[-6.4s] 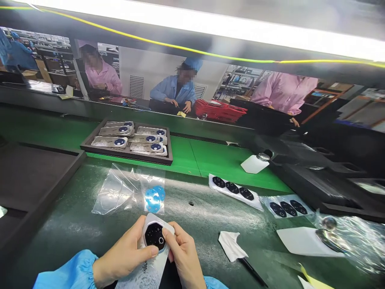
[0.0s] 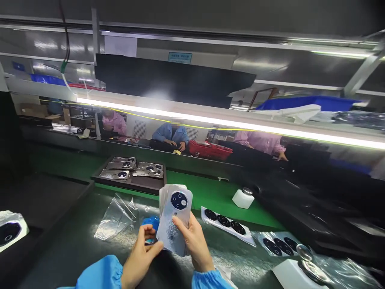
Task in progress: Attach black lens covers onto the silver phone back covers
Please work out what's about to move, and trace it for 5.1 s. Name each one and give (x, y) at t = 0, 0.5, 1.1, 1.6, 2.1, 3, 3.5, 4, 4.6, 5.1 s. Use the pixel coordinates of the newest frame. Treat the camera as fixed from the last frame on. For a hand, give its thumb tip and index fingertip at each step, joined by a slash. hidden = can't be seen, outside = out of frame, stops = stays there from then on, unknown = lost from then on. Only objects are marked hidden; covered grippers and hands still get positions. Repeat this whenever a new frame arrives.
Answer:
stack of silver phone back covers: (174, 218) (102, 204) (98, 204) (98, 205) (96, 207) (97, 210) (91, 206) stops
silver phone back cover: hidden hidden hidden hidden hidden (94, 200) (109, 212) outside outside outside
right hand: (172, 215)/(172, 209) (103, 202)/(108, 198) (98, 210)/(103, 203) (96, 199)/(99, 198) (94, 194)/(92, 198) unknown

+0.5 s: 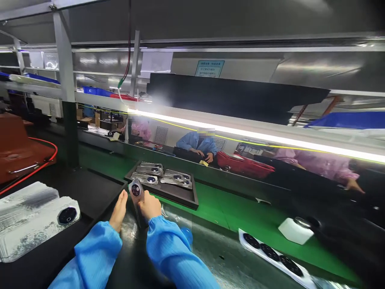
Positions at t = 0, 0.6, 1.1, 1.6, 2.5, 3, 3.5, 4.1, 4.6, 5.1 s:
stack of silver phone back covers: (138, 202) (132, 202) (132, 202) (130, 204) (130, 207) (129, 203) stops
silver phone back cover: hidden hidden hidden hidden hidden hidden hidden outside outside (140, 278)
silver phone back cover: hidden hidden hidden hidden hidden hidden hidden outside outside (177, 287)
silver phone back cover: hidden hidden hidden hidden (128, 197) (146, 211) outside outside outside outside
right hand: (139, 201)/(142, 198) (133, 207)/(136, 201) (130, 197)/(131, 196) (130, 192)/(126, 195) unknown

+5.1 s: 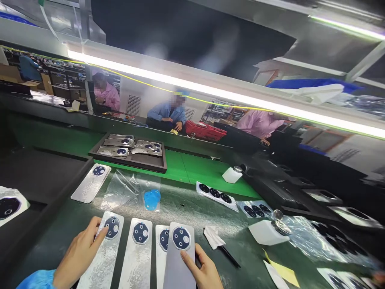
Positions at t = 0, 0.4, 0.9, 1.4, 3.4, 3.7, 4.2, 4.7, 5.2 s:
silver phone back cover: (103, 253) (106, 246) (109, 242) stops
silver phone back cover: (162, 258) (167, 245) stops
silver phone back cover: (180, 258) (203, 260) (190, 250) stops
clear plastic film: (122, 191) (122, 191) (129, 187) (137, 181) (137, 181) (136, 179) (128, 189) (126, 200) (124, 177)
clear film with blue patch: (152, 198) (152, 198) (152, 198) (150, 196) (145, 190) (143, 183) (127, 171) (133, 175) (149, 194)
sheet of six black lens covers: (215, 193) (215, 193) (215, 193) (215, 193) (220, 191) (213, 188) (171, 194) (153, 189) (156, 179)
left hand: (107, 227)/(105, 234) (105, 229)/(101, 209) (121, 185)/(118, 181) (141, 170)/(140, 167) (147, 194)/(147, 189) (144, 187)/(146, 180) (134, 169)/(130, 175) (143, 174)/(148, 176) (152, 191)/(156, 194)
right hand: (182, 250)/(181, 248) (200, 249)/(198, 248) (169, 217)/(167, 210) (150, 215)/(147, 201) (217, 186)/(217, 184) (210, 183)/(208, 181) (172, 192)/(169, 188) (158, 187)/(157, 186) (156, 175)/(157, 172)

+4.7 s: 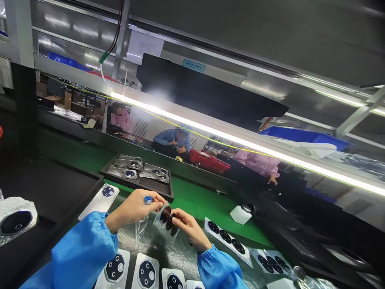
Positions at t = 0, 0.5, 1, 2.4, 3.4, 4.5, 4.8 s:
clear plastic film: (141, 227) (139, 201) (139, 201) hidden hidden hidden hidden
clear film with blue patch: (148, 200) (162, 224) (167, 236) hidden hidden hidden hidden
sheet of six black lens covers: (168, 219) (172, 208) (173, 205) (170, 198) (142, 218) stops
left hand: (162, 201)/(164, 204) (168, 222)/(170, 225) (165, 222)/(166, 230) (155, 180)/(161, 186) (141, 195)/(139, 189) (140, 198)/(138, 195) (140, 198)/(138, 195)
right hand: (172, 217)/(169, 216) (170, 203)/(169, 200) (169, 199)/(171, 196) (179, 187)/(171, 185) (136, 194)/(138, 190) (138, 199)/(139, 197) (137, 198)/(138, 197)

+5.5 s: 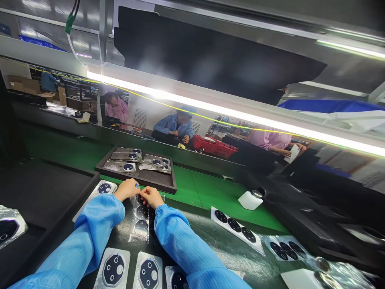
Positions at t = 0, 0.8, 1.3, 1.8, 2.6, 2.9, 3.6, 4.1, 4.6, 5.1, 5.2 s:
sheet of six black lens covers: (142, 216) (144, 219) (145, 219) (145, 219) (147, 211) (147, 211) (146, 215) (146, 208) (142, 204) (138, 200) (138, 200)
clear protective film: hidden (143, 222) (143, 222) (142, 223) (146, 212) (145, 214) (144, 218) (150, 231) (175, 249) (227, 286) outside
left hand: (140, 191)/(138, 188) (142, 192)/(140, 189) (142, 192)/(141, 189) (142, 191)/(141, 187) (139, 189)/(137, 183) (148, 193)/(147, 187) (144, 195)/(144, 191) (143, 195)/(144, 190) unknown

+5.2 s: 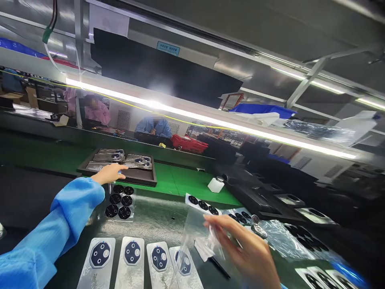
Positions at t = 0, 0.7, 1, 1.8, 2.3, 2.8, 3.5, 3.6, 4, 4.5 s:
clear film with blue patch: hidden (197, 236) (270, 255) (239, 245) (235, 245) (240, 246) (216, 232) (215, 232) (208, 227) (200, 226)
clear protective film: (197, 245) (199, 230) (264, 264) (236, 252) (233, 252) (240, 242) (210, 233) (208, 233) (204, 228) (196, 221)
strip of black lens covers: (203, 206) (203, 206) (203, 206) (208, 203) (211, 202) (214, 192) (171, 203) (172, 203) (177, 207) (175, 209)
left hand: (129, 174)/(129, 170) (185, 197)/(185, 185) (189, 199)/(187, 195) unknown
right hand: (213, 227)/(202, 221) (197, 225)/(193, 219) (262, 237)/(259, 240) (241, 229)/(236, 228) (236, 228)/(232, 232) (237, 224)/(233, 227) (200, 219)/(197, 216) (198, 218)/(195, 216) (193, 217)/(191, 216) (189, 207)/(188, 212)

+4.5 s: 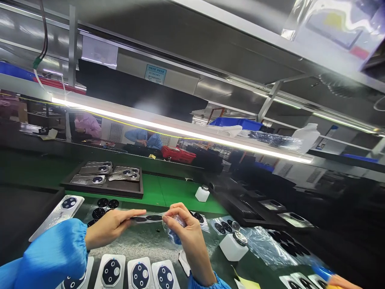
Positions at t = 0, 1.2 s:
clear film with blue patch: (174, 234) (169, 221)
strip of black lens covers: (152, 218) (155, 238)
left hand: (134, 220)/(146, 211) (151, 215)/(152, 211)
right hand: (164, 215)/(165, 220) (158, 204)/(161, 209)

